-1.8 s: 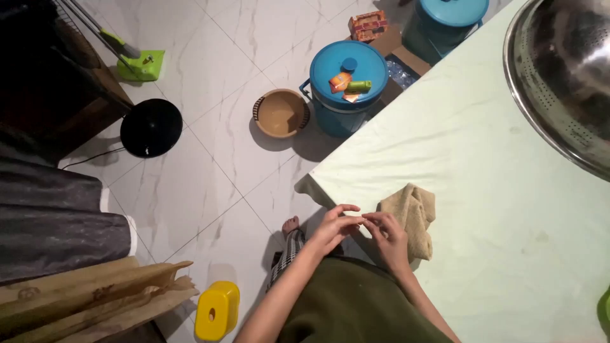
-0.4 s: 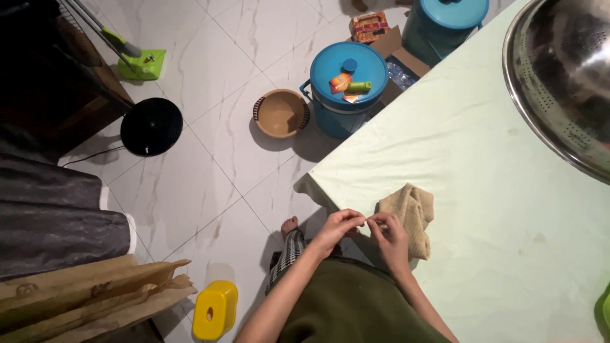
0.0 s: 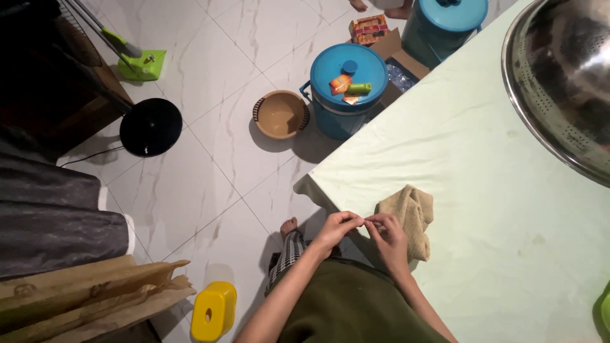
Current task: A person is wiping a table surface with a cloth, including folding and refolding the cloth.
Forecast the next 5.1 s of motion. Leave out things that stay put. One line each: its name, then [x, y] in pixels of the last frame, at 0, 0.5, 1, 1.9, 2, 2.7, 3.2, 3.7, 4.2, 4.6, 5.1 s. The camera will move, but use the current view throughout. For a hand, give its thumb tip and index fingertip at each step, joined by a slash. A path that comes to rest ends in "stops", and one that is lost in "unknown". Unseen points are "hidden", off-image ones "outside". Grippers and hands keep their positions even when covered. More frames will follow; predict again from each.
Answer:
tan wiping cloth: [410, 218] [410, 218] [408, 217] [357, 174] [318, 181] [315, 180] [464, 331] [350, 189] [508, 311] [390, 188] [473, 230]
left hand: [363, 220]/[363, 220] [365, 219]/[365, 220] [340, 213]/[340, 219] [282, 192]/[284, 202] [280, 186]/[282, 192] [298, 178]/[302, 179] [328, 185]/[326, 166] [321, 182]/[326, 167] [317, 179]/[315, 165] [312, 180]/[308, 164] [351, 170]/[329, 148]
right hand: [366, 223]/[367, 219] [368, 223]/[369, 220] [377, 216]/[393, 199] [347, 173]/[359, 152] [301, 185]/[307, 161] [299, 186]/[304, 164] [476, 321]/[495, 337] [334, 197]/[346, 171] [525, 303]/[555, 310] [376, 185]/[389, 164] [468, 236]/[468, 215]

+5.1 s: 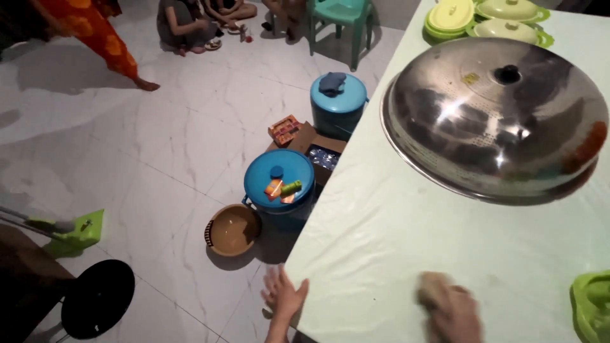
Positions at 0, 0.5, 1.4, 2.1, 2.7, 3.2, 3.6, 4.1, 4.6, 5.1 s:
tan wiping cloth: [438, 297] [472, 235] [345, 225] [346, 163] [355, 291] [449, 269] [274, 305] outside [279, 304] [470, 325]
left hand: [307, 280]/[279, 265] [322, 273]/[290, 256] [324, 278]/[291, 253] [323, 273]/[292, 257] [318, 282]/[290, 250] [285, 297]/[282, 281] [272, 309]/[281, 305] [272, 327]/[271, 329] [262, 322]/[264, 325] [290, 280]/[279, 285]
right hand: [436, 309]/[427, 284] [468, 215]/[486, 220] [338, 234]/[323, 222] [337, 165]/[340, 154] [352, 309]/[345, 284] [436, 254]/[451, 254] [263, 320]/[263, 293] outside [272, 321]/[266, 295] [465, 322]/[472, 315]

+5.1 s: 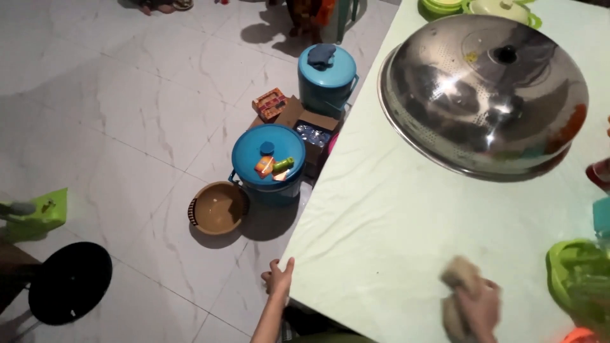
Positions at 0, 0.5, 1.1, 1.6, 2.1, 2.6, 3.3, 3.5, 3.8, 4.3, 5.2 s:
tan wiping cloth: [461, 291] [339, 227] [402, 172] [304, 217] [337, 255] [363, 280] [364, 277] [364, 271] [363, 274] [473, 254] [400, 187]
left hand: [291, 257]/[278, 262] [289, 262]/[279, 265] [287, 272]/[277, 275] [287, 274]/[275, 275] [286, 262]/[276, 268] [288, 255]/[279, 261] [286, 255]/[280, 260] [288, 256]/[281, 261] [286, 255]/[279, 261] [311, 275]/[277, 264] [311, 279]/[276, 265]
right hand: [457, 289]/[462, 282] [325, 215]/[333, 227] [405, 160]/[411, 147] [292, 227]/[277, 213] [326, 272]/[312, 248] [358, 303]/[348, 267] [355, 309]/[350, 264] [349, 309]/[346, 272] [354, 297]/[340, 275] [469, 245]/[461, 245] [400, 201]/[385, 181]

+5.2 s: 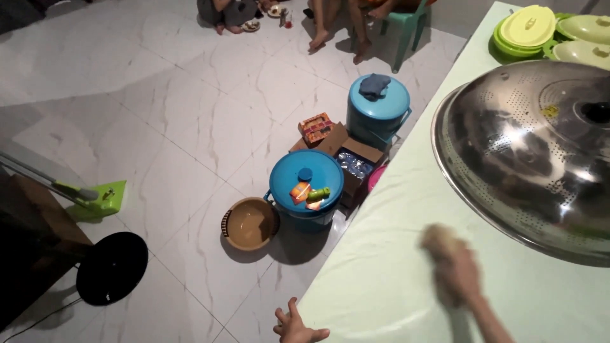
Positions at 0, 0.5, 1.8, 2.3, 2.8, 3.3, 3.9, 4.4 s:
tan wiping cloth: [443, 250] [319, 296] [336, 301] [475, 260] [334, 281] [482, 312] [456, 339] outside
left hand: [328, 329]/[294, 303] [320, 311]/[294, 295] [298, 321]/[293, 303] [320, 324]/[291, 300] [322, 324]/[282, 294] [322, 324]/[284, 298] [322, 318]/[285, 295] [319, 315]/[300, 301]
right hand: [442, 266]/[427, 239] [294, 315]/[317, 281] [321, 316]/[313, 296] [476, 256]/[495, 239] [324, 296]/[315, 266] [461, 307]/[469, 313] outside/[459, 325] outside/[449, 330]

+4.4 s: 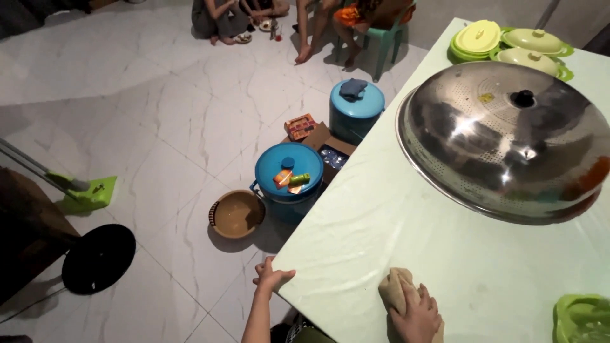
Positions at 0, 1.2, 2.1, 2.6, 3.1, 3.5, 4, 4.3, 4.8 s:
tan wiping cloth: [402, 295] [398, 292] [397, 300] [469, 309] [419, 282] [330, 283] [406, 240] [291, 270] [442, 270]
left hand: [293, 270]/[276, 261] [292, 267]/[275, 260] [291, 270]/[273, 263] [291, 273]/[267, 270] [293, 278]/[265, 277] [283, 273]/[269, 271] [285, 271]/[272, 270] [271, 263]/[273, 265] [285, 270]/[278, 269]
right hand: [391, 308]/[405, 282] [388, 308]/[407, 276] [391, 318]/[403, 284] [283, 318]/[268, 292] [417, 283]/[417, 269] [330, 304]/[327, 271] [402, 238]/[411, 220] [281, 289]/[281, 260] [434, 278]/[451, 253]

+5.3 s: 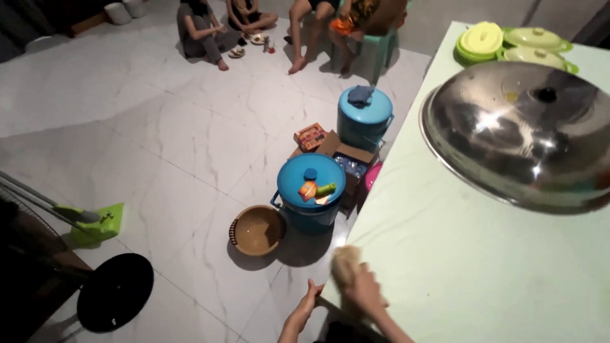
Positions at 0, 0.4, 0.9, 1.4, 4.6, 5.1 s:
tan wiping cloth: [350, 272] [394, 317] [394, 333] outside [524, 261] hidden
left hand: [311, 278]/[332, 285] [317, 282]/[318, 282] [326, 287]/[319, 294] [320, 289]/[316, 291] unknown
right hand: [347, 288]/[351, 263] [392, 341]/[404, 309] [377, 341]/[393, 319] outside [523, 265]/[530, 271] unknown

